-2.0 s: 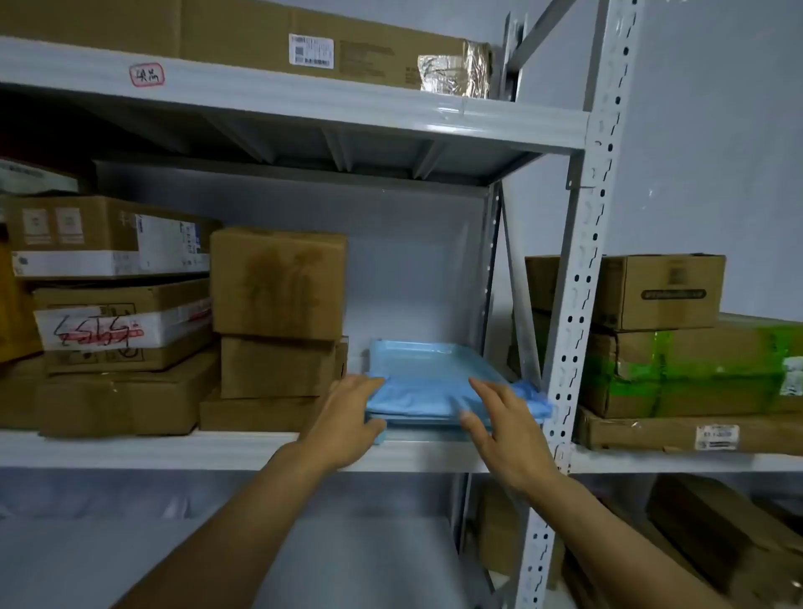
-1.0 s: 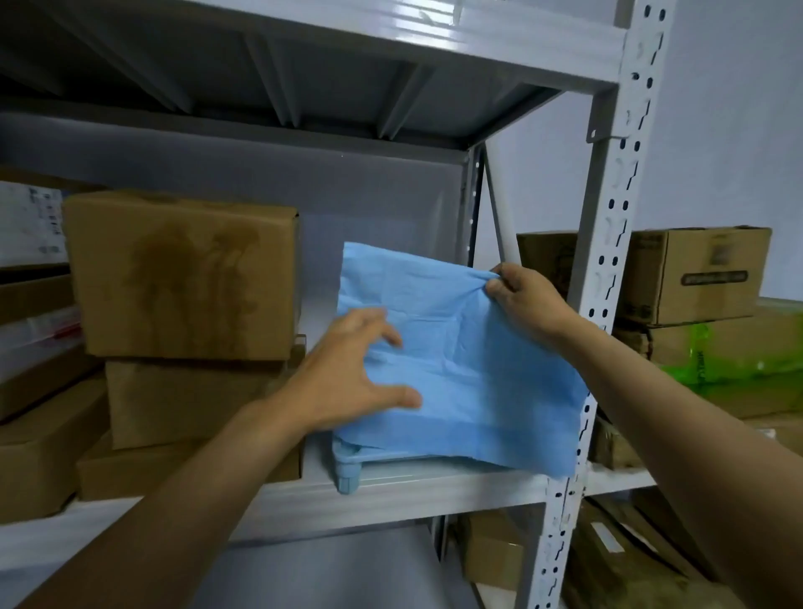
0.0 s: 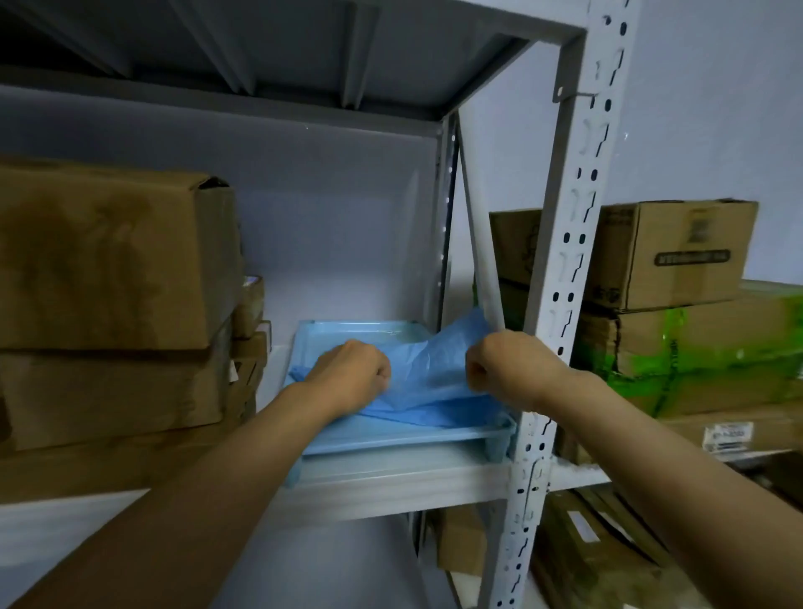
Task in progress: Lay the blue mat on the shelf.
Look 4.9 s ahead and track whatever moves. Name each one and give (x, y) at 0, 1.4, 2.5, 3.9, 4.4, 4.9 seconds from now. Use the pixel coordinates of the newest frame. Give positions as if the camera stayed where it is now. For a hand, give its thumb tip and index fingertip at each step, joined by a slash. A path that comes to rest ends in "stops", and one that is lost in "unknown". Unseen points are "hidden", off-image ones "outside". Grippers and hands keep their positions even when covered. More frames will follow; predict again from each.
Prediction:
blue and white mat: (424, 380) (372, 353) (369, 353) (358, 369) (358, 376) (362, 384)
left hand: (378, 377)/(382, 388) (269, 89)/(266, 109) (274, 173)/(260, 174) (302, 337)/(296, 323) (300, 332)/(305, 308) (300, 343)/(290, 328)
right hand: (478, 372)/(471, 377) (464, 306)/(471, 308) (413, 221)/(413, 151) (404, 328)/(409, 325) (407, 333)/(399, 323) (413, 330)/(418, 330)

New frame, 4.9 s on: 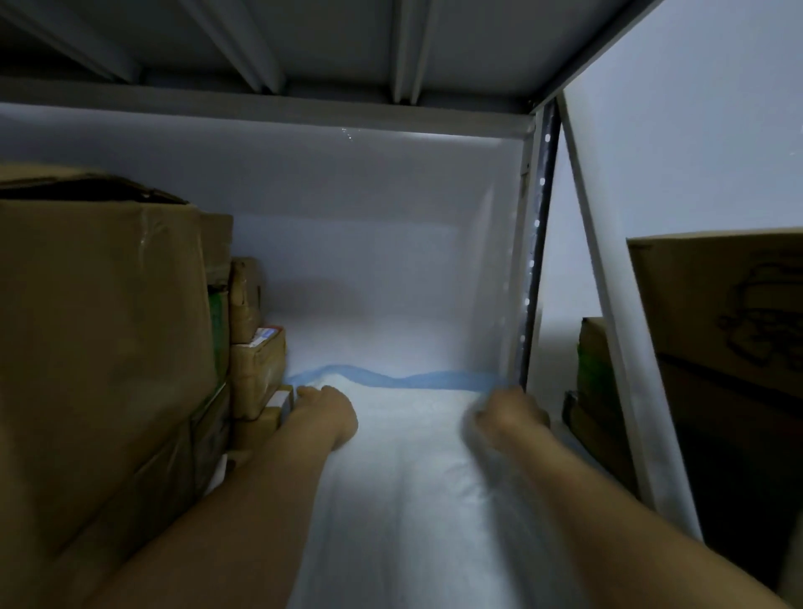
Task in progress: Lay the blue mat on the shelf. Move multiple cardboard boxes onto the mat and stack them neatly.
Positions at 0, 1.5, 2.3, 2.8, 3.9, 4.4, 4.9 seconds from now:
blue and white mat: (412, 496) (433, 562) (430, 559) (442, 608) stops
large stained cardboard box: (107, 358) (107, 358) (107, 358) (107, 358) (334, 213) (459, 337) (445, 384)
left hand: (327, 424)/(318, 397) outside outside outside unknown
right hand: (488, 410)/(493, 408) outside outside (211, 592)/(263, 480) unknown

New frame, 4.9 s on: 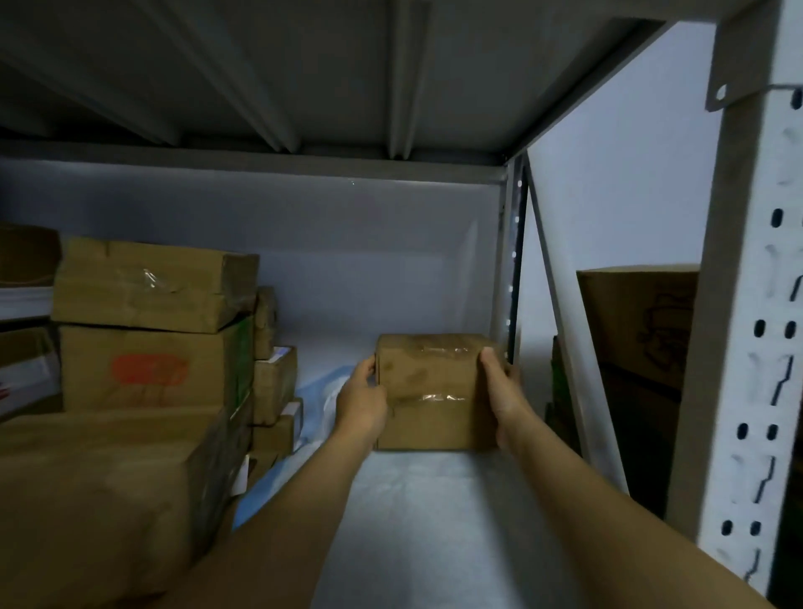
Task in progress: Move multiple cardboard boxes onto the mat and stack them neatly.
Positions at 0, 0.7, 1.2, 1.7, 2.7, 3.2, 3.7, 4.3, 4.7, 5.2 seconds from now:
plain medium cardboard box: (107, 502) (107, 502) (107, 502) (126, 492) (444, 455) (443, 470) stops
flat stained cardboard box: outside outside outside outside outside outside outside (99, 597) outside outside
left hand: (381, 384)/(383, 350) (370, 402)/(363, 373) (318, 387)/(333, 371) outside (280, 499)/(287, 503) (319, 507)/(326, 503) (158, 516)/(187, 497) outside/(6, 583) outside/(14, 593) outside
right hand: (482, 343)/(486, 359) (480, 357)/(501, 344) (388, 335)/(379, 354) (20, 575)/(148, 459) (493, 410)/(501, 439) (465, 429)/(517, 422) (204, 519)/(230, 513) outside/(183, 533) outside/(128, 518) outside/(108, 523)

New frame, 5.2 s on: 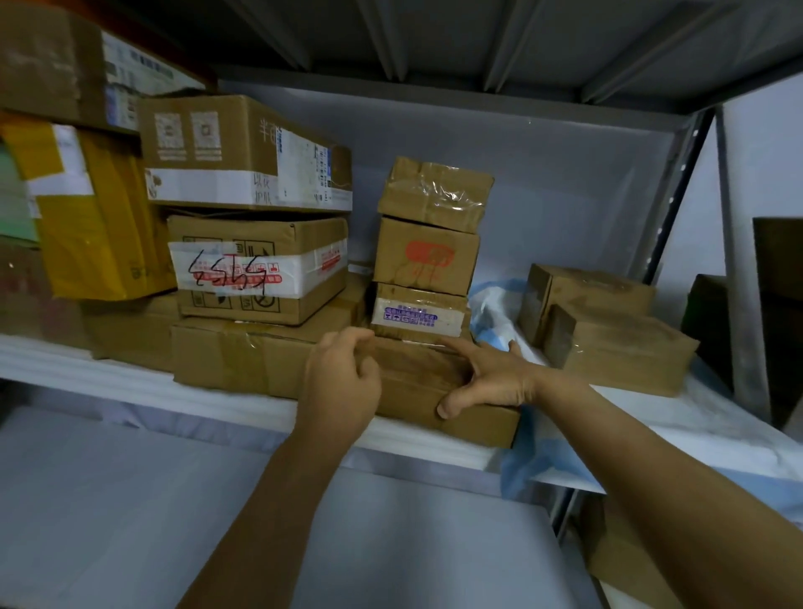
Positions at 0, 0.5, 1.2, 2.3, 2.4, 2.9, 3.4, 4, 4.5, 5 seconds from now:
flat stained cardboard box: (420, 387) (428, 339) (652, 370) (621, 389) (617, 391) (609, 386) (593, 392) stops
small crumpled taped box: (437, 195) (437, 195) (437, 195) (437, 195) (437, 195) (437, 195) (437, 195) (445, 194) (540, 176) (603, 247)
left hand: (369, 350)/(370, 323) (349, 308)/(363, 311) (600, 340)/(557, 341) (586, 375)/(576, 353) (585, 377)/(575, 357) (581, 381)/(577, 370) (446, 260)/(440, 256) (408, 203)/(396, 183) (470, 205)/(476, 192) (552, 235)/(559, 235)
right hand: (435, 409)/(430, 337) (450, 392)/(463, 283) (722, 362)/(732, 359) (723, 401)/(730, 383) (717, 404)/(719, 387) (718, 395)/(720, 403) (576, 268)/(557, 279) (515, 173)/(487, 190) (591, 169)/(579, 181) (650, 210)/(636, 240)

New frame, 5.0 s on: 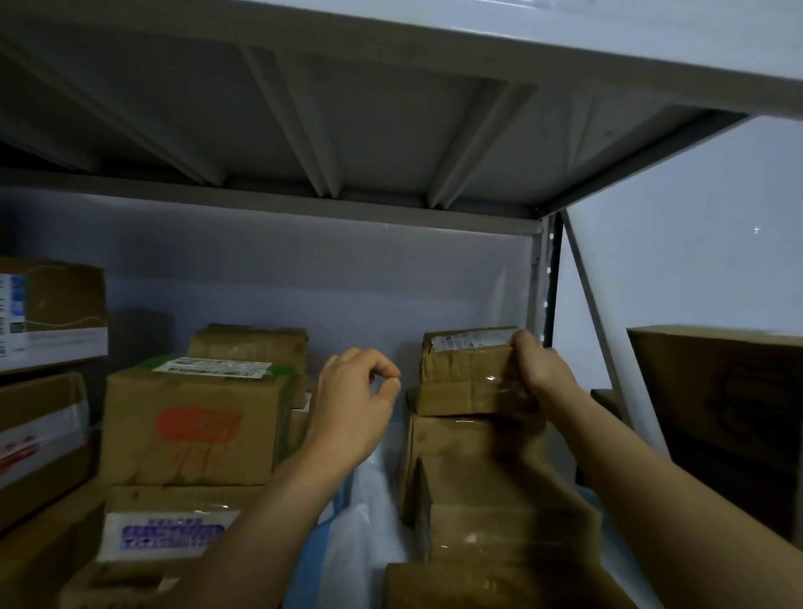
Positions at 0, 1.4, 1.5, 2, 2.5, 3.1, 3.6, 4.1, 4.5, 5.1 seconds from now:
small crumpled taped box: (474, 373) (458, 374) stops
box with red mark and green tape: (197, 421) (279, 356) (311, 357) (501, 419) (506, 439) (491, 441) stops
small box with white label: (251, 348) (251, 348) (251, 348) (251, 348) (251, 348) (251, 348) (251, 348) (240, 367) (220, 357) (219, 417)
box with purple-printed white tape: (169, 530) (169, 530) (169, 530) (169, 530) (169, 530) (169, 530) (169, 530) (169, 530) (169, 530) (192, 529)
left hand: (392, 373)/(397, 376) (185, 348)/(201, 355) (214, 341)/(234, 353) (447, 373)/(467, 381) (448, 381)/(465, 412) (331, 370)/(333, 389) (179, 342)/(203, 360) (183, 319)/(197, 345) (175, 306)/(180, 338) (151, 445)/(153, 470)
right hand: (516, 326)/(512, 359) (304, 376)/(333, 350) (348, 364)/(363, 355) (597, 355)/(540, 395) (576, 375)/(535, 425) (362, 359)/(366, 341) (319, 343)/(324, 368) (309, 329)/(286, 364) (277, 323)/(274, 361) (286, 379)/(253, 428)

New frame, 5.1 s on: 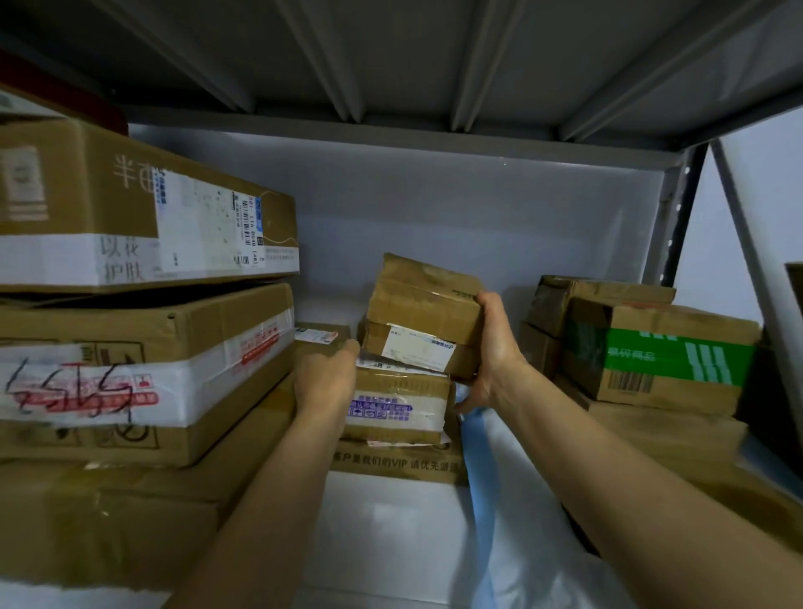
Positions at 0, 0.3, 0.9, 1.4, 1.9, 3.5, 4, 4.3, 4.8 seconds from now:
small box with white label: (424, 318) (423, 318) (534, 274) outside outside (617, 247) stops
box with purple-printed white tape: (395, 404) (396, 403) (479, 401) (729, 476) (718, 460) (694, 455) stops
left hand: (352, 342)/(355, 361) (350, 334)/(347, 350) (430, 332)/(408, 321) (719, 479)/(645, 389) (723, 461)/(646, 393) (561, 259)/(572, 234) (506, 261)/(510, 277) unknown
right hand: (470, 292)/(443, 331) (473, 299)/(442, 330) (623, 248)/(563, 289) outside outside (663, 243)/(651, 264) (615, 197)/(608, 216) (499, 253)/(494, 260) (461, 326)/(446, 346)

